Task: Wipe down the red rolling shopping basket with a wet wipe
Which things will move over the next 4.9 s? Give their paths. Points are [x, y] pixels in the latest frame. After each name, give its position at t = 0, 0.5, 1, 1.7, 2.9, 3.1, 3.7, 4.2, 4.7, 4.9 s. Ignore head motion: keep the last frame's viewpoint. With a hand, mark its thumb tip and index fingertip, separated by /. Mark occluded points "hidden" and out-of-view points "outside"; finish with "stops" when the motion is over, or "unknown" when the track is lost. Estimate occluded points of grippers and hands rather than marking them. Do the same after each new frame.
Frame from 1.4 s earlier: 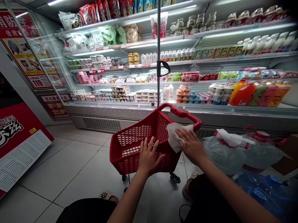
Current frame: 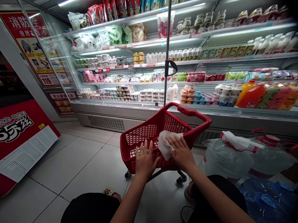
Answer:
red rolling shopping basket: [159, 141] [159, 141] [160, 141] [161, 142] [162, 138] [160, 137] [160, 135] [161, 134] [164, 133] [163, 132]
white wet wipe: [169, 142] [169, 140] [164, 144] [160, 147] [175, 135] [162, 141] [165, 140] [152, 154] [166, 146] [172, 147]
left hand: [157, 156]/[152, 141] [151, 156]/[150, 141] [151, 156]/[151, 142] [151, 161]/[148, 143] [141, 163]/[142, 148] [144, 162]/[144, 147] [142, 166]/[144, 150] [144, 165]/[144, 149] [151, 161]/[152, 146] [157, 164]/[157, 148]
right hand: [171, 148]/[167, 137] [171, 145]/[168, 134] [159, 152]/[154, 143] [158, 158]/[151, 147] [174, 144]/[171, 133] [161, 151]/[157, 139] [166, 149]/[162, 139] [152, 169]/[143, 157] [169, 156]/[164, 145] [172, 156]/[169, 144]

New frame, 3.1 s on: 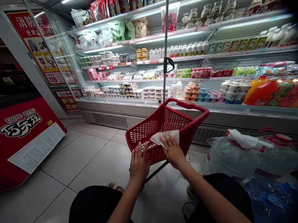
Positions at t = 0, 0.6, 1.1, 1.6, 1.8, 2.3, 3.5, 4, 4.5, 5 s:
white wet wipe: [165, 138] [168, 137] [156, 150] [169, 143] [175, 144] [172, 153] [185, 143] [182, 142] [174, 150] [186, 150]
left hand: [147, 158]/[147, 144] [146, 162]/[148, 147] [148, 161]/[148, 145] [154, 157]/[156, 142] [160, 161]/[160, 145] [158, 161]/[158, 145] [155, 164]/[161, 148] [158, 167]/[162, 150] [157, 166]/[160, 150] [171, 172]/[172, 155]
right hand: [164, 148]/[160, 136] [169, 146]/[165, 136] [155, 165]/[147, 154] [172, 152]/[167, 142] [175, 153]/[172, 141] [172, 168]/[164, 153] [193, 150]/[192, 138] [188, 151]/[184, 140] [171, 162]/[166, 150] [185, 159]/[180, 147]

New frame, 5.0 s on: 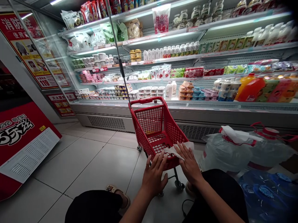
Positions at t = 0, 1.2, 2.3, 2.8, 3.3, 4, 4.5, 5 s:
red rolling shopping basket: [157, 131] [143, 132] [149, 137] [149, 138] [149, 137] [146, 137] [146, 136] [140, 136]
white wet wipe: [181, 149] [169, 154] [181, 146] [171, 143] [169, 143] [179, 145] [179, 146] [170, 151]
left hand: [167, 172]/[167, 155] [160, 168]/[162, 148] [157, 153]/[158, 138] [155, 154]/[156, 138] [156, 155]/[157, 138] [151, 156]/[155, 140] [153, 155]/[154, 140] [153, 154]/[151, 139]
right hand: [180, 158]/[175, 146] [169, 166]/[163, 152] [184, 158]/[181, 144] [170, 154]/[164, 141] [165, 151]/[162, 138] [177, 153]/[174, 141] [179, 152]/[173, 141] [168, 161]/[164, 147]

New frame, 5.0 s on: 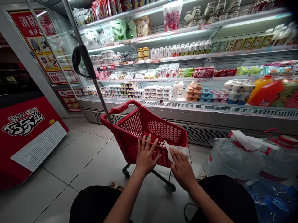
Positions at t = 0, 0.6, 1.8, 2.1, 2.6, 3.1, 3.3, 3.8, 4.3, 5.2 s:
red rolling shopping basket: [146, 135] [144, 137] [140, 135] [140, 135] [142, 135] [143, 135] [146, 135] [153, 137] [154, 137] [156, 137]
white wet wipe: [176, 152] [175, 154] [171, 152] [169, 156] [178, 147] [173, 151] [184, 149] [174, 146] [180, 147] [162, 141]
left hand: [159, 154]/[157, 139] [153, 150]/[142, 137] [155, 153]/[146, 138] [153, 153]/[147, 138] [162, 155]/[153, 138] [154, 151]/[152, 137] [159, 153]/[156, 138] [166, 159]/[166, 142] [167, 160]/[169, 143] [158, 154]/[158, 137]
right hand: [174, 162]/[170, 148] [182, 168]/[171, 155] [173, 166]/[167, 151] [175, 170]/[164, 157] [177, 157]/[172, 144] [183, 163]/[176, 150] [183, 158]/[181, 145] [173, 157]/[167, 143] [180, 159]/[173, 146] [162, 152]/[159, 138]

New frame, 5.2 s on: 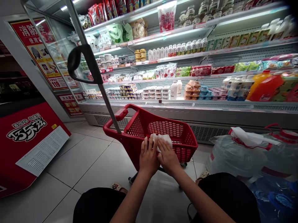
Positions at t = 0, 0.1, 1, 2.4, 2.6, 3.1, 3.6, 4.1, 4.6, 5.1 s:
red rolling shopping basket: [155, 138] [155, 137] [161, 138] [159, 138] [156, 137] [153, 135] [153, 134] [149, 134] [145, 133] [146, 133]
white wet wipe: [161, 141] [159, 141] [156, 146] [157, 144] [173, 145] [167, 145] [187, 147] [172, 159] [175, 141] [167, 152]
left hand: [158, 154]/[157, 138] [156, 154]/[157, 138] [149, 149]/[153, 134] [146, 151]/[150, 137] [143, 152]/[148, 136] [159, 153]/[160, 140] [155, 149]/[157, 137] [163, 151]/[157, 138] [159, 153]/[151, 140] [155, 156]/[152, 142]
right hand: [161, 152]/[158, 138] [159, 153]/[155, 138] [160, 150]/[153, 137] [162, 152]/[154, 139] [179, 152]/[171, 141] [168, 152]/[161, 141] [189, 150]/[181, 142] [181, 174]/[167, 158] [181, 149]/[173, 139] [176, 166]/[163, 153]

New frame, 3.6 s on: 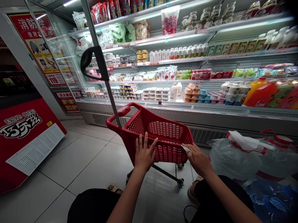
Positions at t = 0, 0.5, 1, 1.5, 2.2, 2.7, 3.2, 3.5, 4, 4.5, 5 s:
red rolling shopping basket: [153, 135] [149, 134] [145, 133] [146, 133] [143, 135] [145, 138] [150, 139] [151, 138] [152, 139] [153, 142] [157, 142]
white wet wipe: [186, 149] [172, 160] [175, 143] [166, 154] [169, 149] [155, 166] [161, 145] [153, 155] [164, 141] [157, 148] [182, 135]
left hand: [155, 150]/[157, 137] [162, 152]/[157, 139] [158, 155]/[151, 141] [154, 157]/[152, 143] [142, 157]/[143, 143] [142, 160]/[141, 146] [134, 159]/[134, 146] [152, 165]/[144, 148] [141, 163]/[138, 148] [148, 160]/[144, 145] [148, 161]/[145, 145]
right hand: [188, 152]/[180, 144] [180, 176]/[167, 160] [180, 150]/[173, 140] [175, 167]/[163, 154] [177, 159]/[166, 150] [170, 184]/[152, 171] [168, 157]/[157, 146] [163, 170]/[148, 158] [166, 151]/[159, 141] [166, 162]/[154, 149] [180, 144]/[178, 131]

